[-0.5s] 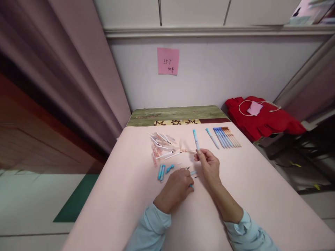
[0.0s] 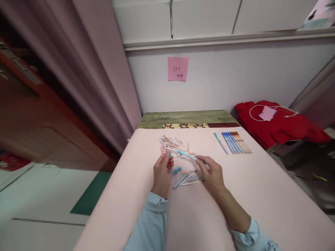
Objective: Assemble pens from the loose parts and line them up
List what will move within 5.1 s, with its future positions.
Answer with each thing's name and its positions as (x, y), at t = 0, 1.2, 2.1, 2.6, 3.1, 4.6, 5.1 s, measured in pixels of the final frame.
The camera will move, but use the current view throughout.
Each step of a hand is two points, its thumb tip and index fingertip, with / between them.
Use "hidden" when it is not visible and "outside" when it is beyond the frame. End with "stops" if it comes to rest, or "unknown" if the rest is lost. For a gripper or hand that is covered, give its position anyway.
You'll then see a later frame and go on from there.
light blue pen: (189, 156) (184, 163) (187, 153) (222, 136) (222, 137) (225, 142) (225, 142)
small blue pen cap: (171, 156) (171, 156) (180, 143) (218, 129) (220, 131) stops
left hand: (171, 153)/(171, 154) (169, 155)/(168, 151) (161, 157)/(164, 155) (151, 170)/(150, 169) (151, 170)/(150, 169) (154, 172)/(155, 170) (158, 172)/(158, 170)
right hand: (198, 161)/(195, 158) (190, 168)/(191, 165) (195, 162)/(195, 162) (226, 143)/(227, 145) (225, 143)/(225, 144) (218, 146)/(221, 148) (206, 165)/(206, 167)

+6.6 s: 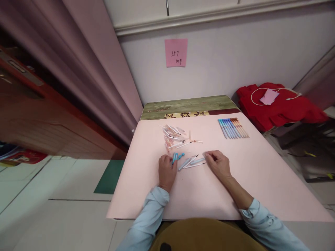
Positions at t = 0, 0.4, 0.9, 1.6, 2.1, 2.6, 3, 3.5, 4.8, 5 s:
short blue pen section: (174, 158) (175, 159) (172, 158) (180, 161) (168, 155) (159, 156) (168, 157) (169, 157) (164, 158) (165, 158)
left hand: (175, 161)/(174, 161) (176, 161)/(174, 162) (174, 159)/(173, 159) (182, 163)/(179, 159) (173, 156)/(173, 156) (160, 156)/(161, 154) (169, 157)/(170, 156) (171, 157)/(171, 156) (164, 157)/(166, 156) (166, 157)/(167, 155)
right hand: (207, 155)/(206, 155) (207, 155)/(206, 155) (207, 155)/(206, 155) (186, 161)/(185, 157) (192, 158)/(190, 157) (191, 152)/(192, 152) (194, 149)/(194, 152) (178, 159)/(179, 158) (206, 154)/(207, 154) (203, 158)/(201, 158)

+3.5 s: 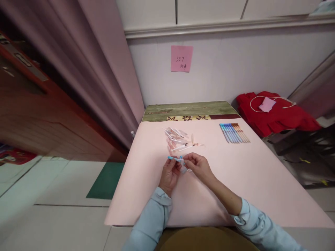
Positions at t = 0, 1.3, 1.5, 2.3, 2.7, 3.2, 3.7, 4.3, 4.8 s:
short blue pen section: (174, 159) (169, 159) (170, 158) (165, 157) (169, 158) (174, 162) (174, 160) (177, 161) (178, 165)
left hand: (175, 159)/(175, 158) (168, 159)/(170, 158) (169, 159)/(171, 157) (165, 157)/(166, 156) (168, 159)/(170, 156) (172, 162)/(174, 159) (173, 161)/(174, 161) (178, 163)/(177, 161) (180, 165)/(180, 163)
right hand: (184, 161)/(183, 160) (211, 157)/(212, 157) (207, 161)/(205, 161) (176, 168)/(178, 171) (190, 160)/(190, 163) (190, 164)/(190, 162) (194, 164)/(194, 162) (190, 167)/(190, 164) (187, 169)/(186, 166)

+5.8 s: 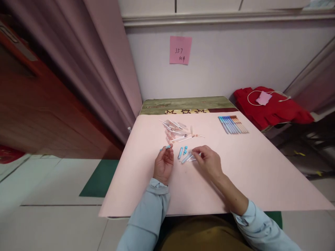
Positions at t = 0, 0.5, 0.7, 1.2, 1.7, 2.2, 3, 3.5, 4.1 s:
short blue pen section: (166, 148) (168, 148) (168, 148) (175, 151) (175, 151) (176, 152) (169, 149) stops
left hand: (166, 149)/(167, 146) (168, 148)/(170, 147) (168, 149)/(170, 147) (174, 150)/(175, 150) (175, 151)/(176, 151) (177, 151)/(178, 153) (169, 149)/(169, 148) stops
right hand: (194, 152)/(193, 153) (180, 161)/(181, 163) (182, 159)/(182, 161) (187, 151)/(185, 150) (185, 152)/(184, 151) (184, 153)/(179, 152) (210, 151)/(207, 151) (206, 150)/(202, 149) (204, 152)/(201, 151)

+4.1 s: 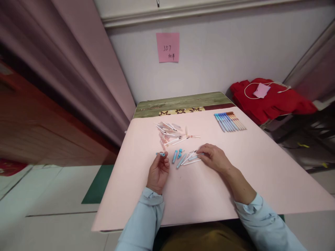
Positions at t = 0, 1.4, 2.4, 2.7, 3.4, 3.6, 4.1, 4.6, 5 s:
white pen refill: (192, 162) (191, 150) (174, 151) (171, 158) (174, 156) (176, 157) (174, 157) (177, 158) (172, 156)
pale blue pen barrel: (193, 158) (193, 158) (193, 158) (193, 158) (191, 164) (191, 171) (190, 169) (188, 172) (173, 172)
right hand: (199, 155)/(197, 154) (195, 153)/(192, 155) (183, 158)/(183, 158) (184, 159)/(181, 159) (197, 159)/(194, 158) (193, 164)/(191, 164) (194, 163)/(192, 163) (189, 163)/(187, 163) (178, 165)/(180, 166)

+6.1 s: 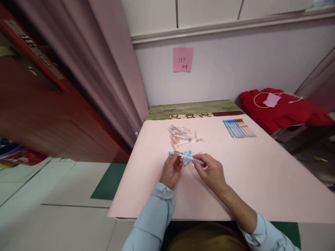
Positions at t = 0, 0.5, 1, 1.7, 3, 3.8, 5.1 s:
short blue pen section: (174, 153) (176, 135) (177, 136) (177, 137) (175, 136) (178, 136) (207, 132)
pale blue pen barrel: (197, 160) (195, 136) (194, 138) (189, 140) (191, 141) (191, 144) (214, 141)
left hand: (178, 154)/(179, 154) (182, 133)/(182, 135) (182, 135)/(182, 138) (183, 136)/(184, 137) (181, 137)/(183, 138) (185, 138)/(186, 139) (189, 150)/(189, 152)
right hand: (195, 161)/(193, 159) (195, 138)/(196, 137) (194, 141)/(195, 140) (193, 142)/(194, 148) (191, 145)/(192, 144) (190, 147)/(191, 146) (212, 144)/(209, 143)

